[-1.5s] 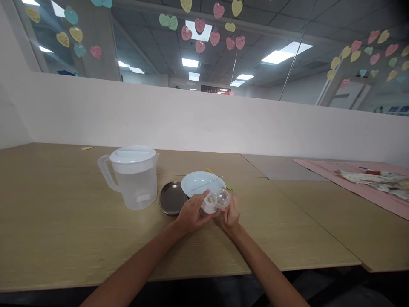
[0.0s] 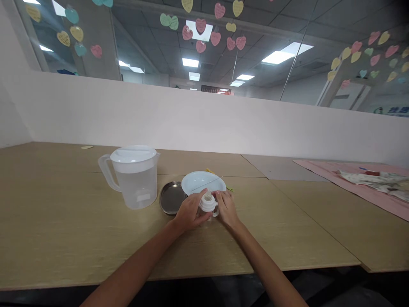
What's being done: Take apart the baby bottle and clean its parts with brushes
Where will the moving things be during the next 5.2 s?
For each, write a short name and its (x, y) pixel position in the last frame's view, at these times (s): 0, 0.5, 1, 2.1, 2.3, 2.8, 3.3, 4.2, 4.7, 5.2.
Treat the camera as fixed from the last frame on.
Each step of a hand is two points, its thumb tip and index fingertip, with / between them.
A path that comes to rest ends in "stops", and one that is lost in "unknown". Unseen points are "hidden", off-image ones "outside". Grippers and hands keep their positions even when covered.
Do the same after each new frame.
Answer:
right hand: (218, 193)/(210, 196) (218, 196)/(213, 194) (207, 206)/(210, 197) (211, 206)/(212, 199) (211, 206)/(211, 199) (210, 207)/(209, 198) (208, 207)/(212, 197) (210, 206)/(212, 197) (213, 206)/(211, 195) (224, 197)/(218, 189)

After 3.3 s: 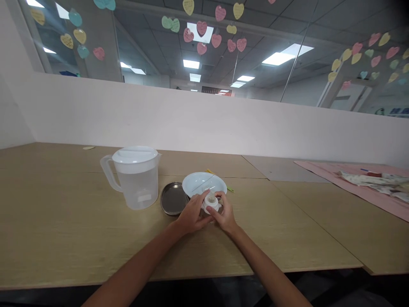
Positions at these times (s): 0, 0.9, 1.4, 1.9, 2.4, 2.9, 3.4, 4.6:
white screw collar ring: (212, 203) (212, 202) (213, 202) (213, 203) (214, 203) (213, 203) (213, 202) (223, 165)
silicone bottle nipple: (212, 196) (213, 196) (214, 196) (214, 196) (215, 197) (214, 196) (212, 196) (226, 159)
right hand: (209, 208)/(213, 198) (211, 207)/(213, 197) (214, 207)/(212, 196) (225, 198)/(219, 189) (227, 197)/(223, 189) (221, 204)/(219, 192) (212, 209)/(212, 194) (227, 165)/(218, 168)

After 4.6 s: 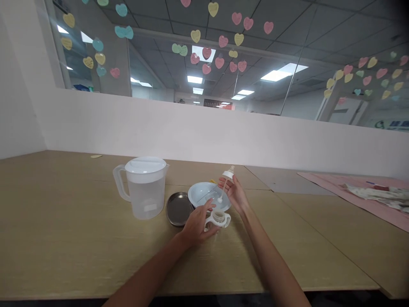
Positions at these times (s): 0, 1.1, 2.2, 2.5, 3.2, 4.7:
white screw collar ring: (228, 176) (208, 199) (203, 193) (204, 194) (211, 195) (212, 197)
silicone bottle nipple: (231, 170) (203, 196) (197, 194) (198, 194) (214, 194) (208, 197)
thin bottle straw with white weight: (222, 193) (217, 202) (211, 198) (211, 200) (199, 202) hidden
left hand: (217, 229)/(213, 201) (201, 200)/(201, 194) (194, 196)/(192, 193) (196, 198)/(195, 196) (203, 204)/(202, 198) (206, 200)/(207, 198)
right hand: (233, 175)/(223, 179) (207, 208)/(206, 193) (213, 202)/(210, 202) (212, 203)/(209, 201) (211, 201)/(209, 190) (213, 201)/(209, 191)

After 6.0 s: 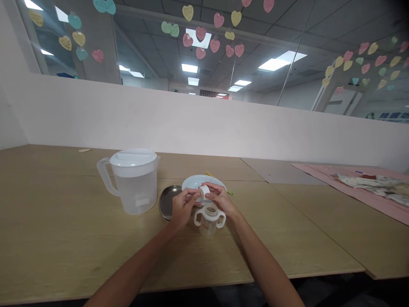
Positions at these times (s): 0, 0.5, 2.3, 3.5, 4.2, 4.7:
white screw collar ring: (204, 193) (230, 177) (208, 199) stops
silicone bottle nipple: (199, 194) (190, 188) hidden hidden hidden hidden
translucent lidded pitcher: (136, 182) (136, 182) (148, 170) (165, 176) stops
left hand: (200, 194)/(200, 193) (190, 186)/(189, 182) (163, 180)/(133, 171) (177, 191)/(157, 171) (176, 191)/(158, 171) (177, 189)/(154, 170)
right hand: (205, 196)/(202, 186) (234, 175)/(231, 174) (226, 184)/(223, 184) (224, 186)/(222, 187) stops

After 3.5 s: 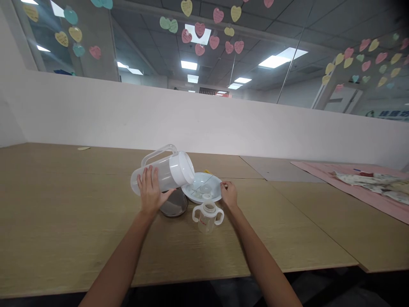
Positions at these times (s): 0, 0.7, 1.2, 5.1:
translucent lidded pitcher: (164, 174) (163, 174) (164, 172) (143, 173)
yellow sponge brush with green handle: (209, 171) (209, 171) (209, 171) (227, 162)
left hand: (176, 188)/(156, 168) (175, 188)/(156, 168) (176, 187)/(153, 168) (198, 184)/(197, 182)
right hand: (223, 184)/(220, 184) (223, 183)/(220, 184) (223, 184)/(220, 184) (234, 183)/(229, 185)

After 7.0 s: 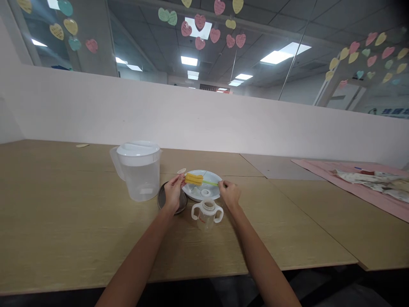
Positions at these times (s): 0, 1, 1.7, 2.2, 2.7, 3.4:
silicone bottle nipple: (181, 173) (184, 172) (179, 170) (181, 171) (169, 172) hidden
yellow sponge brush with green handle: (199, 180) (200, 178) (200, 182) (198, 185) (213, 166) (218, 164)
left hand: (184, 175)/(184, 175) (185, 174)/(186, 173) (182, 174)/(181, 173) (183, 173)/(182, 172) (170, 172)/(170, 172) (176, 184)/(176, 187)
right hand: (222, 181)/(220, 187) (224, 178)/(222, 186) (225, 180)/(222, 186) (223, 181)/(222, 189) (228, 174)/(227, 185) (234, 174)/(234, 176)

